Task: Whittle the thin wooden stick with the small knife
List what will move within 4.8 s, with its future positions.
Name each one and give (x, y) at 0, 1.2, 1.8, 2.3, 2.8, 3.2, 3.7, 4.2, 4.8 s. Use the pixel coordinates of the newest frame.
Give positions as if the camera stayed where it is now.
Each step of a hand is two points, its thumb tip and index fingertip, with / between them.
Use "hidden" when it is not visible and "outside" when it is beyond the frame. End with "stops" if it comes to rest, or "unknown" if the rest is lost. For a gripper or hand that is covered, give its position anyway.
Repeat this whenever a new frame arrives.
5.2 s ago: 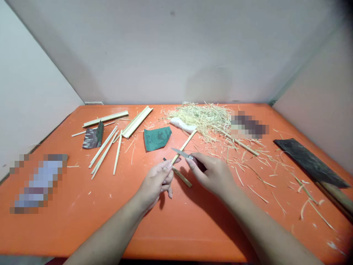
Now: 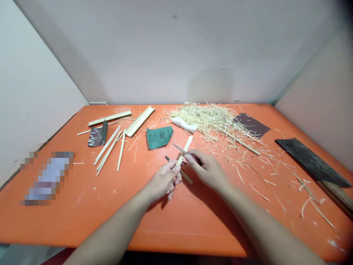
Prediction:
small knife with dark handle: (188, 155) (183, 160) (197, 149) (187, 157) (213, 137) (192, 152) (194, 152) (202, 145) (192, 151)
left hand: (182, 165)/(186, 168) (177, 163)/(181, 164) (177, 164)/(181, 162) (177, 164)/(181, 165) (177, 168)/(182, 170) (178, 166)/(181, 165) (176, 170)/(179, 170) (178, 167)/(182, 168) (179, 164)/(181, 172)
right hand: (186, 157)/(183, 161) (181, 163)/(179, 161) (194, 152)/(193, 154) (185, 160)/(186, 162) (209, 140)/(209, 143) (190, 155)/(191, 159) (193, 154)/(194, 157) (192, 149)/(195, 143) (190, 153)/(188, 154)

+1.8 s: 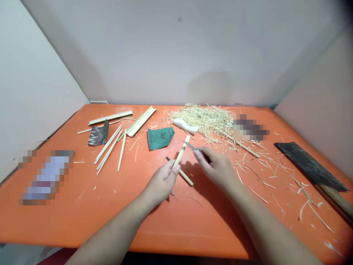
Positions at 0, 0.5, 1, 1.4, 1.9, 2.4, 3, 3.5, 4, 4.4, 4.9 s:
thin bamboo stick: (178, 160) (178, 160) (180, 161) (178, 161) (179, 163) (181, 162) (180, 160) (178, 160) (179, 161) (181, 166) (179, 175)
small knife with dark handle: (198, 151) (189, 159) (214, 139) (193, 153) (195, 153) (203, 147) (193, 152) (191, 155) (196, 152) (249, 129) (205, 147)
left hand: (179, 165)/(182, 163) (179, 165)/(182, 166) (179, 169)/(183, 171) (180, 167)/(183, 166) (178, 171)/(180, 171) (180, 168)/(184, 169) (180, 165)/(182, 173) (178, 161)/(178, 172) (179, 164)/(176, 175) (181, 164)/(178, 176) (185, 169)/(187, 178)
right hand: (196, 153)/(194, 155) (186, 161)/(187, 163) (211, 141)/(210, 145) (191, 156)/(192, 160) (194, 155)/(195, 159) (194, 150)/(197, 144) (192, 154)/(190, 155) (189, 157)/(191, 158) (193, 154)/(196, 157) (233, 128)/(231, 140) (194, 154)/(195, 148)

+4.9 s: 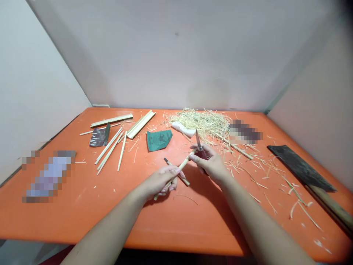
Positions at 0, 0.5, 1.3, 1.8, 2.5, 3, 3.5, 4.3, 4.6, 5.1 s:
thin bamboo stick: (176, 174) (179, 157) (170, 151) (176, 150) (176, 150) (174, 158) (176, 151) (178, 151) stops
small knife with dark handle: (200, 148) (218, 143) (186, 158) (181, 163) (181, 162) (198, 146) (181, 161) (184, 160) (179, 164) (181, 161)
left hand: (181, 168)/(183, 177) (164, 152)/(175, 155) (169, 155)/(173, 161) (171, 158)/(173, 167) (171, 157)/(172, 168) (173, 161)/(172, 171) (172, 159)/(173, 169) (171, 163)/(174, 169) stops
right hand: (190, 154)/(191, 149) (204, 149)/(205, 149) (183, 160)/(181, 160) (180, 166)/(176, 159) (181, 164)/(179, 160) (195, 150)/(193, 149) (179, 163)/(181, 167) (185, 160)/(187, 165) (178, 166)/(182, 169) (180, 164)/(183, 166)

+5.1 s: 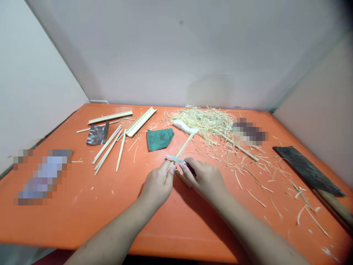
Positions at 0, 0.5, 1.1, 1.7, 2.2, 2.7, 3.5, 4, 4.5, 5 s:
thin bamboo stick: (181, 152) (181, 153) (177, 159) (177, 160) (182, 160) (178, 155) (181, 159) (183, 162) stops
small knife with dark handle: (183, 163) (185, 162) (213, 142) (190, 155) (223, 139) (188, 158) (208, 144) (197, 154) (199, 151) (208, 147)
left hand: (173, 167)/(175, 171) (173, 168)/(174, 173) (172, 167)/(172, 174) (173, 167)/(176, 170) (176, 168)/(180, 173) (173, 165)/(177, 171) (176, 166)/(179, 174) (178, 172)/(179, 171) stops
right hand: (182, 166)/(185, 168) (184, 163)/(187, 166) (210, 143)/(211, 152) (189, 158)/(190, 162) (219, 139)/(218, 148) (186, 161)/(187, 164) (201, 147)/(204, 153) (188, 159)/(187, 159) (191, 156)/(191, 160) (199, 149)/(199, 154)

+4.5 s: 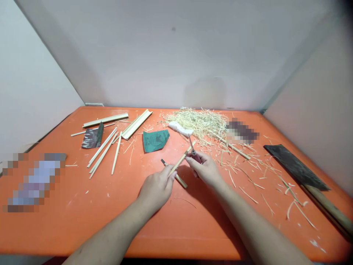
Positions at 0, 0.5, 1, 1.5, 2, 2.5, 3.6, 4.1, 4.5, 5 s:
thin bamboo stick: (178, 163) (178, 164) (179, 166) (178, 166) (179, 166) (173, 158) (172, 160) (173, 155) stops
small knife with dark handle: (193, 151) (201, 147) (203, 147) (203, 147) (201, 147) (184, 159) (197, 147) (183, 161) (178, 165) (179, 165)
left hand: (173, 173)/(175, 169) (174, 173)/(175, 172) (174, 175)/(176, 173) (175, 172)/(177, 178) (177, 170)/(179, 178) (169, 166)/(172, 174) (171, 164)/(173, 170) (172, 163)/(173, 170) unknown
right hand: (185, 157)/(185, 160) (193, 150)/(193, 154) (194, 150)/(196, 155) (194, 149)/(196, 154) (193, 147)/(196, 152) (181, 163)/(182, 166) (195, 150)/(196, 154) (181, 164)/(181, 166) (176, 167)/(178, 169) (178, 168)/(178, 171)

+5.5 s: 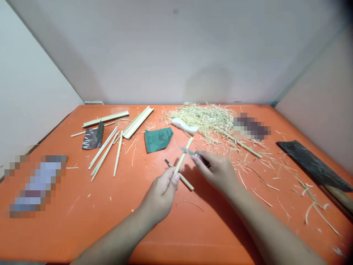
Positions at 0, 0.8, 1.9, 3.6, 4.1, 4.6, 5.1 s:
small knife with dark handle: (196, 155) (202, 149) (217, 146) (203, 146) (224, 142) (189, 163) (193, 155)
left hand: (178, 173)/(182, 172) (180, 176)/(186, 175) (180, 171)/(179, 160) (176, 170)/(180, 166) (176, 170)/(176, 163) unknown
right hand: (193, 159)/(192, 160) (204, 148)/(205, 152) (205, 148)/(206, 154) (199, 150)/(198, 151) (217, 137)/(219, 148) (187, 164)/(188, 166) (190, 160)/(190, 162)

